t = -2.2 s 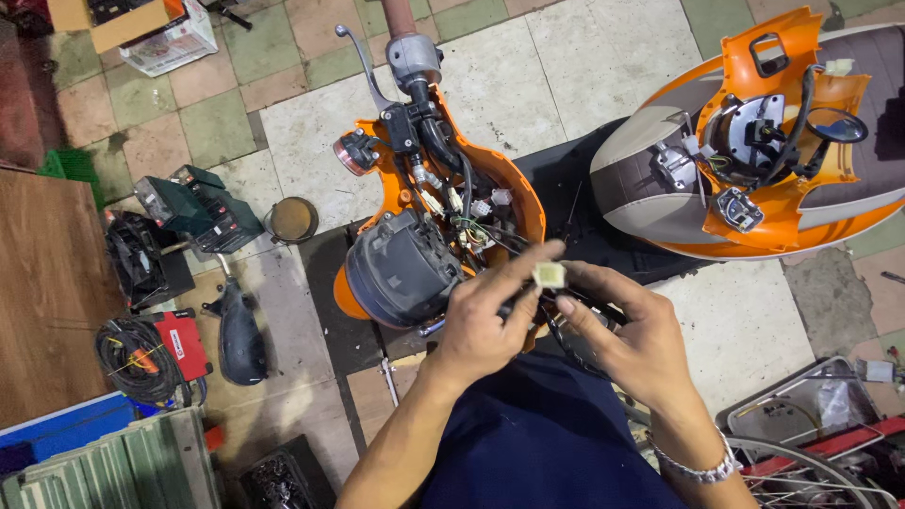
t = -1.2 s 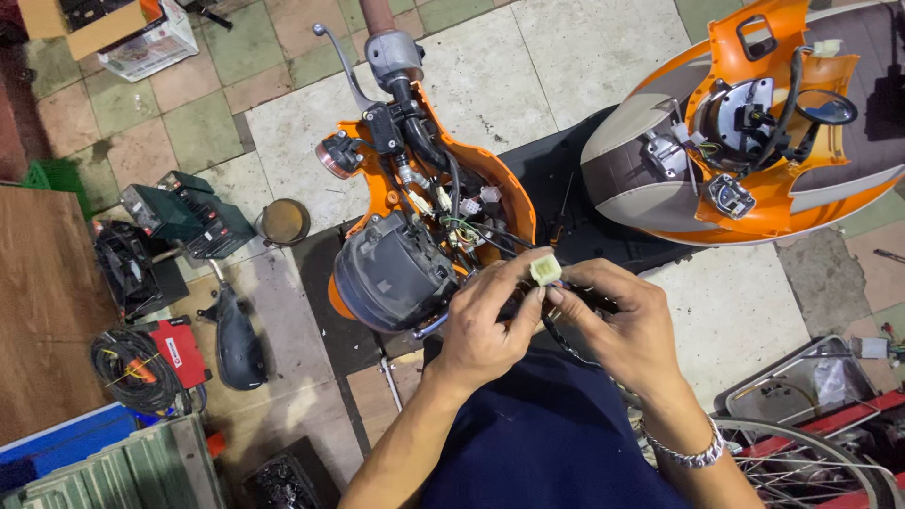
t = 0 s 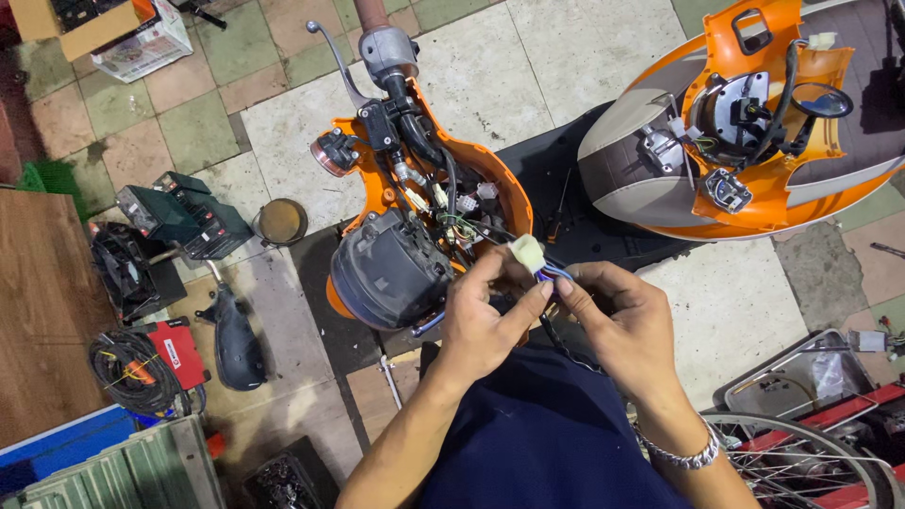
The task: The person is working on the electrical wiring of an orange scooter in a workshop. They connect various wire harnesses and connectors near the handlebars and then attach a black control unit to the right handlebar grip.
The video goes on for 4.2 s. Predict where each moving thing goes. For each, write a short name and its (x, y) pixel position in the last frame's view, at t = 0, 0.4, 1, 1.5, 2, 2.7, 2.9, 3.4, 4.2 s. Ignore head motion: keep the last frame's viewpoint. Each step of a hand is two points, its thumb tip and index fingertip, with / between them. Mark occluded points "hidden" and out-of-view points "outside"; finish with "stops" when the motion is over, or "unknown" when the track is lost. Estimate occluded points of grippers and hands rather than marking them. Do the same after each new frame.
white plug connector on black cable: (529, 254) (535, 269) (543, 288) (536, 279) (540, 224) (573, 230) (576, 233) (541, 220) (552, 234)
left hand: (548, 287)/(536, 262) (544, 282)/(540, 252) (547, 290)/(548, 261) (562, 286)/(542, 269) (501, 246)/(477, 226) (490, 230)/(479, 223) (493, 229)/(485, 225) (474, 228)/(489, 210) (471, 224)/(485, 220)
right hand: (560, 285)/(558, 279) (554, 292)/(554, 278) (552, 300)/(557, 270) (570, 312)/(561, 281) (562, 223)/(572, 255) (573, 232)/(554, 239) (575, 232)/(555, 241) (558, 219)/(554, 239) (560, 235)/(537, 230)

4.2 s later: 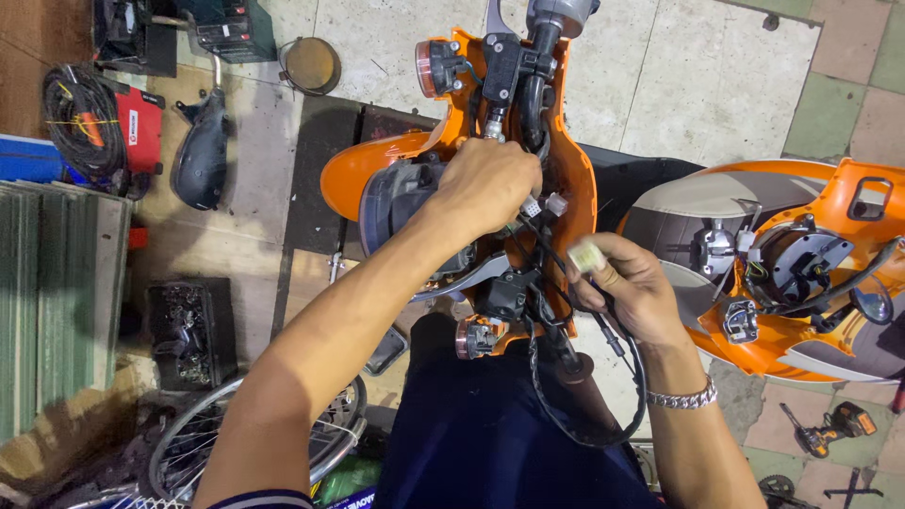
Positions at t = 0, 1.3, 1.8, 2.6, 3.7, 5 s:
white plug connector on black cable: (585, 256) (536, 209) (522, 197) (533, 202) (530, 225) (572, 176)
small white instrument panel connector: (744, 242) (744, 242) (744, 242) (744, 242) (744, 242) (721, 224)
left hand: (508, 193)/(523, 197) (505, 197)/(512, 194) (504, 182)/(515, 185) (508, 189)/(522, 189) (504, 208)/(515, 210) (719, 230)/(726, 194)
right hand: (593, 262)/(573, 243) (536, 225)/(554, 220) (540, 218)/(550, 213) (546, 228)/(554, 226) (531, 237)/(547, 234) (713, 268)/(748, 238)

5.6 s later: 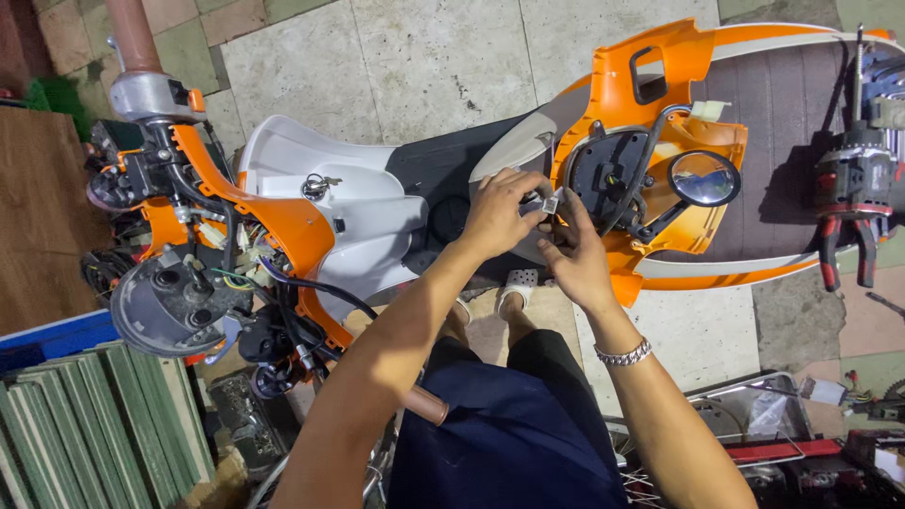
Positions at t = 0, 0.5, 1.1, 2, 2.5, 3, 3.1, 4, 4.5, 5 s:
black switch control unit with brake lever: (262, 341) (262, 341) (262, 341) (292, 332) (338, 344) (418, 419) (417, 437) (365, 461) (351, 449) (355, 424)
small white instrument panel connector: (550, 205) (568, 172) (568, 172) (568, 172) (568, 172) (568, 172) (568, 172) (568, 172) hidden hidden
left hand: (542, 216)/(547, 190) (501, 303)/(496, 279) (361, 383)/(352, 374) (305, 351)/(259, 337) (333, 414)/(275, 378) (393, 474)/(372, 430) (394, 496)/(366, 447) (354, 493)/(329, 476) (350, 491)/(287, 475) (361, 467)/(296, 450)
right hand: (543, 244)/(568, 188) (472, 295)/(461, 260) (347, 160)/(340, 138) (324, 349)/(316, 291) (414, 328)/(369, 300) (452, 406)/(422, 365) (452, 431)/(420, 371) (375, 462)/(369, 399) (375, 449)/(358, 390) (389, 421)/(351, 387)

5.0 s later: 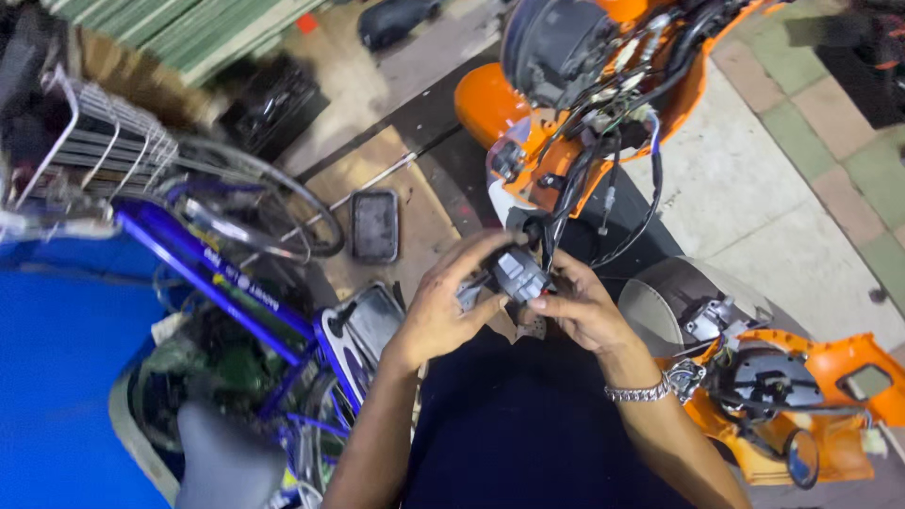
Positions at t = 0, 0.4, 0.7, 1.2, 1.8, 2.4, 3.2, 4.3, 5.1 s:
left hand: (502, 302)/(502, 235) (515, 293)/(478, 242) (538, 305)/(496, 242) (545, 301)/(503, 246) (542, 303)/(507, 249) (547, 302)/(508, 252) (545, 304)/(504, 253) (543, 301)/(502, 251) (526, 312)/(507, 236)
right hand: (533, 304)/(520, 252) (519, 296)/(513, 231) (519, 268)/(513, 234) (528, 272)/(511, 231) (526, 273)/(515, 237) (527, 275)/(512, 237) (528, 274)/(518, 242) (527, 274)/(517, 243) (544, 290)/(535, 254)

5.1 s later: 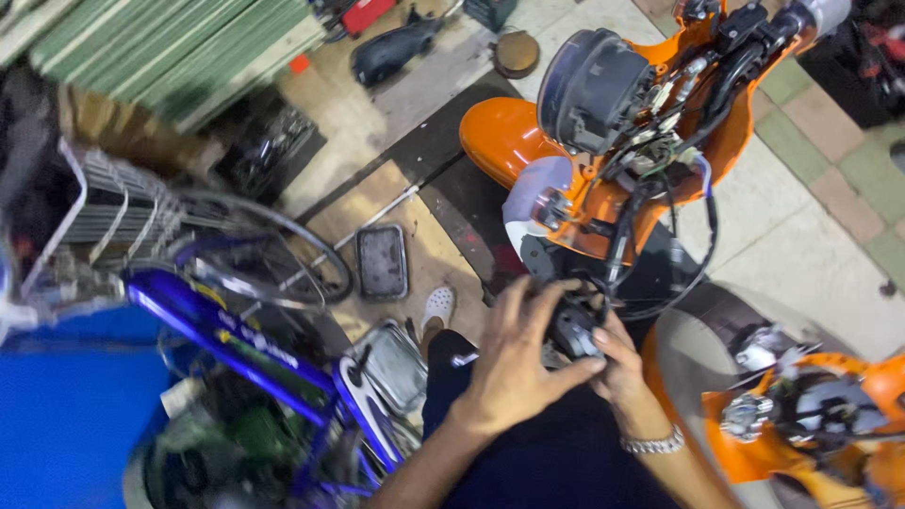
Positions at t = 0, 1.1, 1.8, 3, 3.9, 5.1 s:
black switch control unit with brake lever: (575, 328) (538, 339) (542, 341) (537, 338) (537, 340) (551, 324)
left hand: (596, 365)/(565, 285) (527, 357)/(549, 309) (532, 369)/(556, 324) (528, 368)/(550, 322) (524, 369)/(552, 324) (543, 355)/(554, 310)
right hand: (598, 330)/(577, 289) (585, 361)/(578, 308) (576, 357)/(548, 314) (572, 356)/(543, 321) (568, 354)/(542, 329) (519, 338)/(510, 320)

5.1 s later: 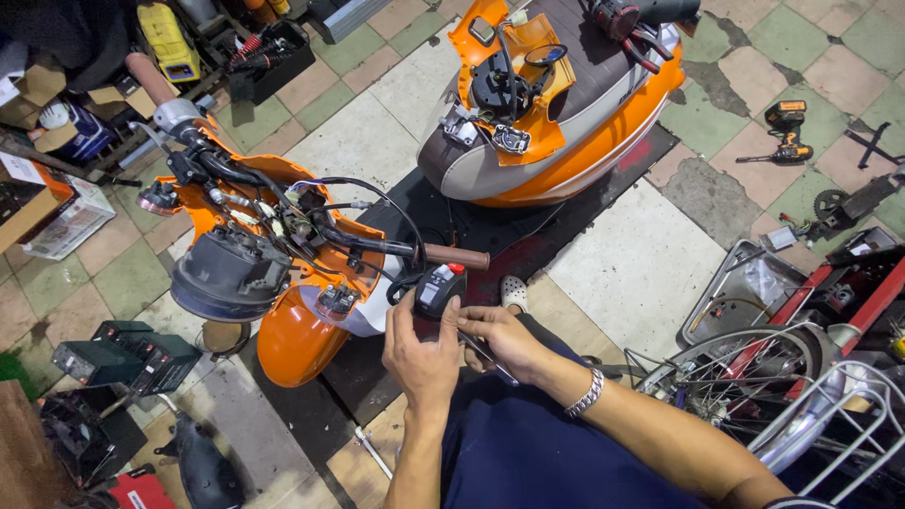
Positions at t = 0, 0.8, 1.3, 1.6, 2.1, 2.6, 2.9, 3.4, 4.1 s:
right hand: (461, 317)/(447, 325) (461, 319)/(446, 323) (460, 319)/(450, 332) (461, 320)/(450, 333) (460, 319)/(451, 331) (475, 294)/(448, 305) (474, 289)/(450, 303) (466, 274)/(456, 293) (460, 289)/(451, 276)

